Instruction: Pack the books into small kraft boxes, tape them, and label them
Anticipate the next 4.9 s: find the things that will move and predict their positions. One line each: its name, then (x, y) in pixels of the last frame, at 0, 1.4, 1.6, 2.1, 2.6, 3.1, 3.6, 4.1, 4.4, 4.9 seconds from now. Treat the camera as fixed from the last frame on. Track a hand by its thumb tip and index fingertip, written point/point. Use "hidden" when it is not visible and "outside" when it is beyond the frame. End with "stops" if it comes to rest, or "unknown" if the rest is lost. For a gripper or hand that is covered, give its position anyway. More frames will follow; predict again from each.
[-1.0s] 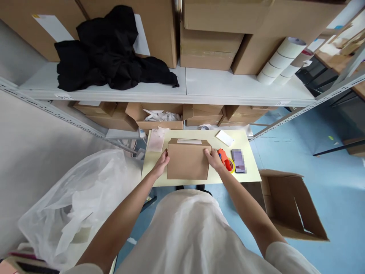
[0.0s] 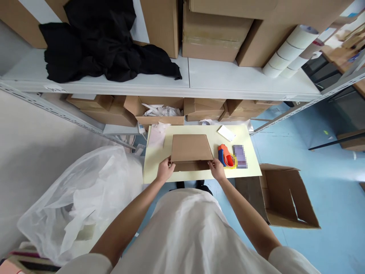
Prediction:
pink book in translucent wrap: (157, 135) (157, 135) (157, 135) (157, 135) (157, 135) (157, 135) (157, 134) (156, 136) (145, 134) (190, 151)
left hand: (174, 163)/(175, 159) (177, 158)/(176, 148) (180, 169)/(176, 148) (180, 174)/(176, 148) (180, 172)/(175, 147) (181, 167)/(174, 143) (158, 142)/(149, 139) (154, 148)/(152, 145) (133, 143)/(134, 137) (181, 148)/(184, 145)
right hand: (210, 161)/(208, 160) (202, 163)/(198, 160) (204, 169)/(198, 163) (198, 144)/(200, 141) (196, 139)/(199, 137) (207, 164)/(216, 148) (205, 166)/(216, 149) stops

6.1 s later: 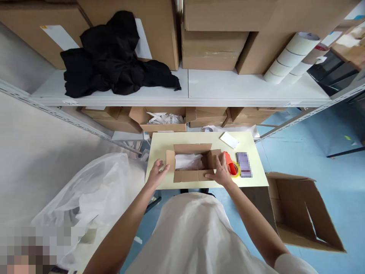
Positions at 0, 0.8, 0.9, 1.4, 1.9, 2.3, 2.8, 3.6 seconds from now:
orange and blue tape dispenser: (231, 165) (231, 165) (231, 165) (231, 165) (231, 165) (231, 165) (227, 161) (205, 156)
left hand: (169, 166)/(163, 158) (176, 173)/(180, 165) (176, 171)/(179, 163) (176, 164)/(171, 151) (176, 164)/(176, 152) (189, 170)/(190, 157) (190, 172)/(190, 159) (188, 159)/(188, 154)
right hand: (206, 174)/(217, 154) (210, 173)/(206, 165) (210, 169)/(206, 164) (207, 162)/(204, 142) (205, 168)/(202, 155) (208, 166)/(213, 154) (225, 165)/(225, 166) (206, 149)/(216, 155)

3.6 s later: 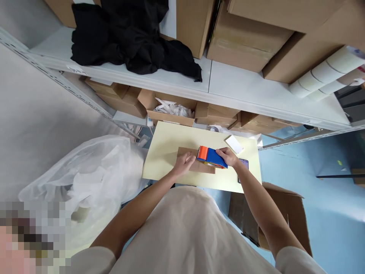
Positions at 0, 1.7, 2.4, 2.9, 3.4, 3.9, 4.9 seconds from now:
orange and blue tape dispenser: (212, 158) (202, 158) (229, 164) (228, 165) (237, 169) (223, 163) (228, 167)
right hand: (215, 151)/(223, 158) (203, 153)/(211, 161) (227, 159)/(235, 167) (229, 161)/(234, 168) (236, 164)/(240, 170) (224, 163)/(227, 166) (209, 169)/(211, 158)

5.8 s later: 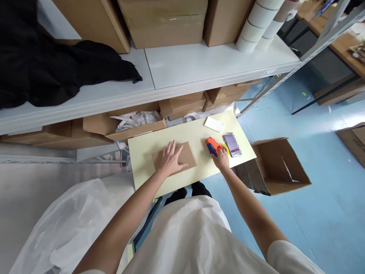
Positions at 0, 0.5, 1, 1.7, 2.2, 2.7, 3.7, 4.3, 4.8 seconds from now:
small kraft box with white label: (175, 159) (184, 151) (189, 149) (178, 160) (172, 164) (176, 156) (184, 140) (184, 147) (183, 154)
orange and blue tape dispenser: (216, 148) (211, 152) (212, 150) (213, 172) (205, 174) (202, 175) (203, 141) (208, 172) (213, 160)
left hand: (185, 165)/(181, 147) (194, 149)/(189, 140) (208, 138)/(204, 142) (192, 150)/(187, 150) (186, 154)/(182, 153) unknown
right hand: (212, 155)/(216, 150) (216, 156)/(216, 157) (218, 153)/(216, 156) (214, 167)/(210, 172) (205, 169)/(201, 174) (202, 169)/(199, 175) (207, 135)/(202, 139) (208, 164)/(203, 169) (207, 152)/(208, 157)

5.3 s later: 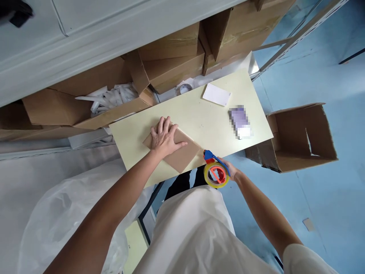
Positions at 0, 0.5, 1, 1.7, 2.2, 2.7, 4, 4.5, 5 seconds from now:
small kraft box with white label: (173, 146) (166, 139) (167, 139) (169, 131) (170, 133) (163, 138) (157, 141) (157, 142) (159, 145)
orange and blue tape dispenser: (216, 170) (202, 129) (214, 157) (197, 125) (207, 164) (201, 144) (201, 128) (208, 132) (215, 133)
left hand: (185, 142)/(177, 126) (170, 140)/(159, 122) (170, 140)/(161, 122) (175, 142)/(164, 112) (175, 142)/(165, 114) (164, 148)/(142, 131) (181, 150)/(171, 121) (182, 149)/(169, 120) (156, 158)/(151, 144)
right hand: (214, 156)/(208, 161) (200, 119)/(198, 124) (212, 145)/(209, 152) (197, 114)/(194, 121) (208, 152)/(202, 157) (203, 136)/(197, 141) (180, 106)/(185, 112) (190, 130)/(199, 129) (230, 154)/(213, 127)

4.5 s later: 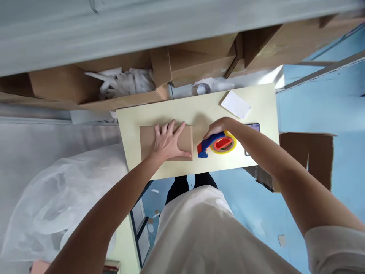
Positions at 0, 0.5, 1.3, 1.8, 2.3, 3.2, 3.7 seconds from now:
small kraft box with white label: (166, 143) (167, 146) (171, 150) (171, 148) (172, 145) (184, 152) (184, 151)
orange and blue tape dispenser: (218, 143) (230, 152) outside outside stops
left hand: (190, 156)/(183, 123) (162, 159)/(159, 144) (164, 161)/(163, 147) (163, 168)/(142, 150) (161, 166)/(154, 151) (162, 162)/(166, 156) (161, 158)/(153, 147)
right hand: (202, 138)/(210, 138) (249, 185)/(237, 152) unknown

